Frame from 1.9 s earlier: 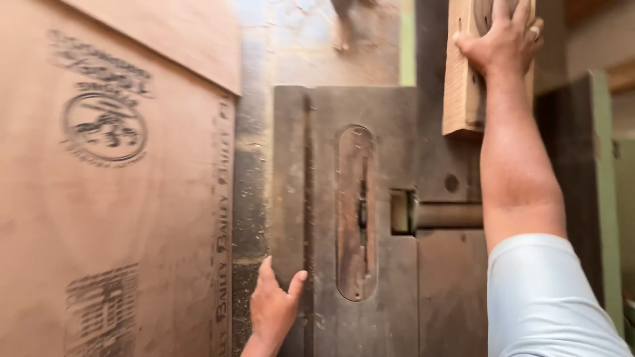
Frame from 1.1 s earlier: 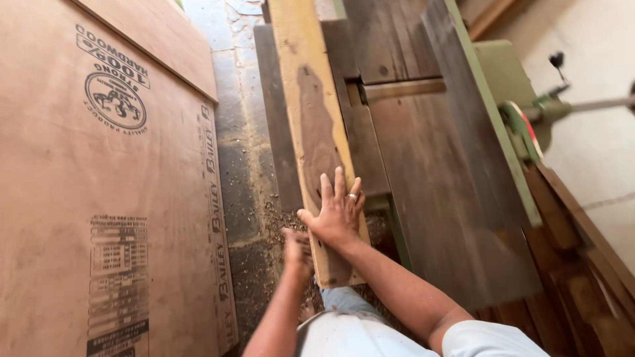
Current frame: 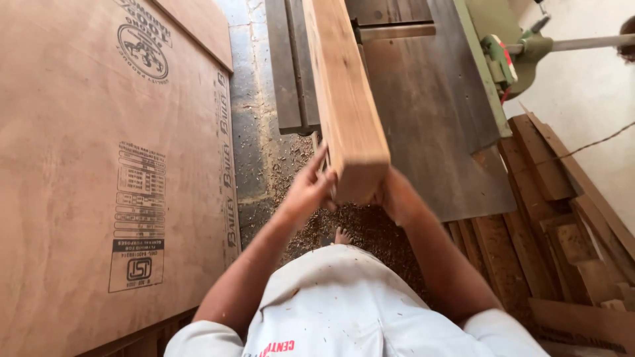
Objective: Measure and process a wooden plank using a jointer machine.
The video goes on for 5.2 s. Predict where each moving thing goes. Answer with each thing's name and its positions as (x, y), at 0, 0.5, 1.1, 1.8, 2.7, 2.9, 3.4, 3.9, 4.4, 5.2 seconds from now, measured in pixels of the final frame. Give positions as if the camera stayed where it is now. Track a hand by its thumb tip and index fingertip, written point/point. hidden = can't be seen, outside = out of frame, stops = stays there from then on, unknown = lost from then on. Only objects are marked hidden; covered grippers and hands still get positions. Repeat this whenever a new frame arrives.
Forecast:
long two-tone wooden plank: (343, 89) (349, 94) (345, 115) (387, 190) (470, 177) (469, 165) (456, 139) (449, 130) (446, 113) (426, 90)
left hand: (335, 173)/(324, 142) (315, 135)/(313, 104) (333, 190)/(336, 181) (402, 239)/(369, 218) (466, 190)/(439, 170) (460, 168)/(435, 149) (465, 144)/(419, 124) (454, 119)/(409, 102) (450, 101)/(408, 85) (418, 155)/(413, 144)
right hand: (379, 159)/(351, 166) (387, 119)/(347, 130) (361, 194)/(357, 177) outside/(504, 332) (485, 343)/(524, 313) (476, 316)/(516, 289) (460, 276)/(501, 248) (461, 233)/(482, 214) (439, 182)/(451, 149) (429, 154)/(436, 119)

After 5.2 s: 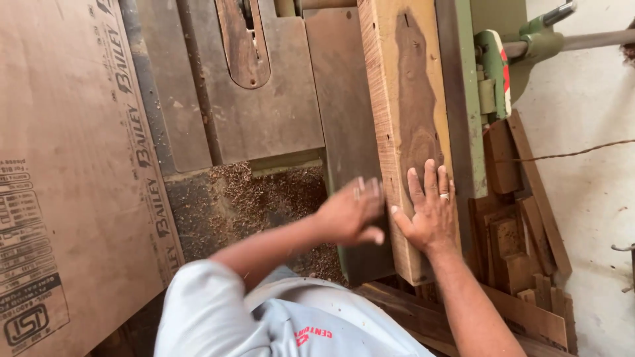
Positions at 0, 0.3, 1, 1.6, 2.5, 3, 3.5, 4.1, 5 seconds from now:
long two-tone wooden plank: (409, 114) (385, 107) (360, 27) outside outside outside outside outside (221, 202)
left hand: (381, 241)/(378, 204) (236, 109)/(244, 118) (176, 88)/(162, 99) (179, 81)/(165, 91) (181, 73)/(166, 82) (178, 72)/(165, 79) (190, 98)/(169, 104) (179, 98)/(202, 102) (271, 250)/(244, 230)
right hand: (396, 209)/(413, 167) (386, 190)/(402, 146) (375, 104)/(392, 56) (368, 28)/outside outside outside unknown

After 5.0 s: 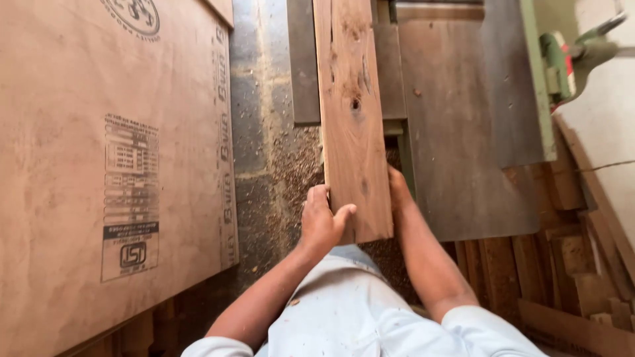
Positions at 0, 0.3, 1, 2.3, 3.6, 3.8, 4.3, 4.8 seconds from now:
long two-tone wooden plank: (350, 109) (341, 99) (337, 122) (383, 176) (376, 169) stops
tape measure with green blade: hidden hidden hidden hidden hidden hidden (327, 310) (378, 299)
left hand: (351, 206)/(328, 188) (337, 198)/(314, 181) (332, 197)/(320, 184) (344, 261)/(341, 250) (362, 307)/(357, 297) (361, 314)/(360, 307) (297, 320)/(305, 320) (393, 339)/(373, 284)
right hand: (384, 157)/(366, 157) (377, 145)/(374, 141) (436, 282)/(461, 275) (390, 239)/(370, 236) (427, 308)/(430, 300) (431, 299)/(436, 290) (381, 328)/(366, 304) (370, 296)/(367, 272)

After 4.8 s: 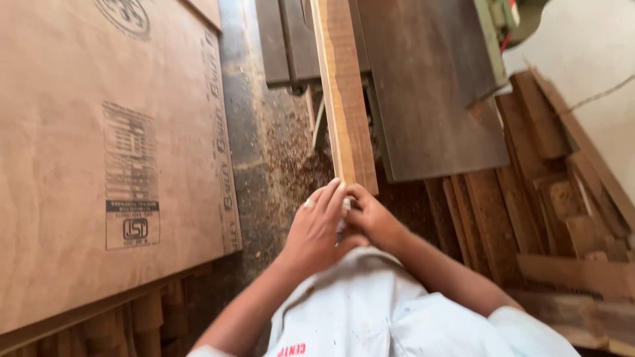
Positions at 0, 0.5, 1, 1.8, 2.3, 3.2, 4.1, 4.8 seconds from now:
long two-tone wooden plank: (342, 89) (342, 89) (342, 89) (350, 101) (351, 103) (346, 101) (387, 140) (487, 238)
tape measure with green blade: (346, 208) (254, 173) (245, 175) hidden hidden hidden hidden hidden
left hand: (363, 238)/(335, 184) (259, 171)/(257, 170) (250, 173)/(248, 172) (319, 264)/(314, 261) (327, 254)/(314, 254) (346, 162)/(333, 164) (395, 222)/(388, 228) (484, 265)/(458, 246)
right hand: (340, 210)/(338, 194) (370, 157)/(373, 160) (364, 155)/(369, 156) (366, 197)/(384, 152) (392, 190)/(400, 152) (377, 206)/(377, 199) (451, 267)/(446, 261) unknown

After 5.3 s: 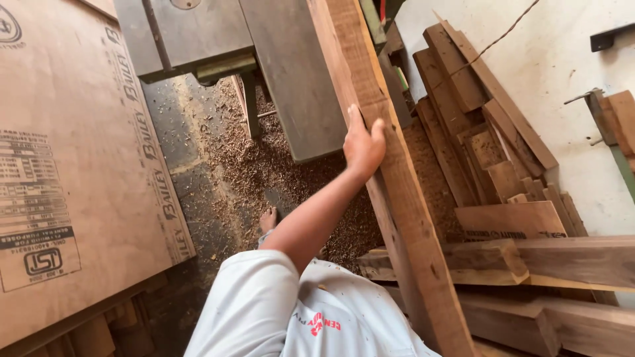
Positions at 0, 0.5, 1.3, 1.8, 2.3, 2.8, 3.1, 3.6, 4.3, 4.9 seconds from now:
long two-tone wooden plank: (387, 159) (394, 127) (372, 81) (378, 77) (356, 36) (343, 19) (340, 6) outside outside outside
left hand: (380, 121)/(349, 105) (376, 52)/(343, 46) (350, 36)/(338, 38) (364, 20)/(343, 22) outside outside outside outside outside outside

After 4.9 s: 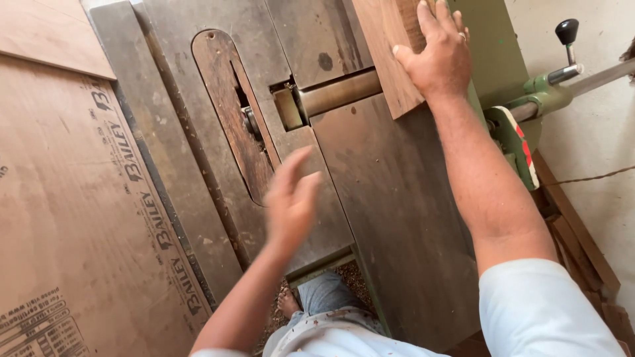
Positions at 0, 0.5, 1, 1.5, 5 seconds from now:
long two-tone wooden plank: (399, 40) (384, 13) outside (289, 231) (503, 322)
left hand: (315, 175)/(308, 149) (205, 242)/(169, 234) (215, 243)/(187, 232) (311, 325)/(275, 282) (528, 265)/(489, 244)
right hand: (398, 49)/(424, 2) outside (257, 29)/outside (355, 313)/(338, 301) unknown

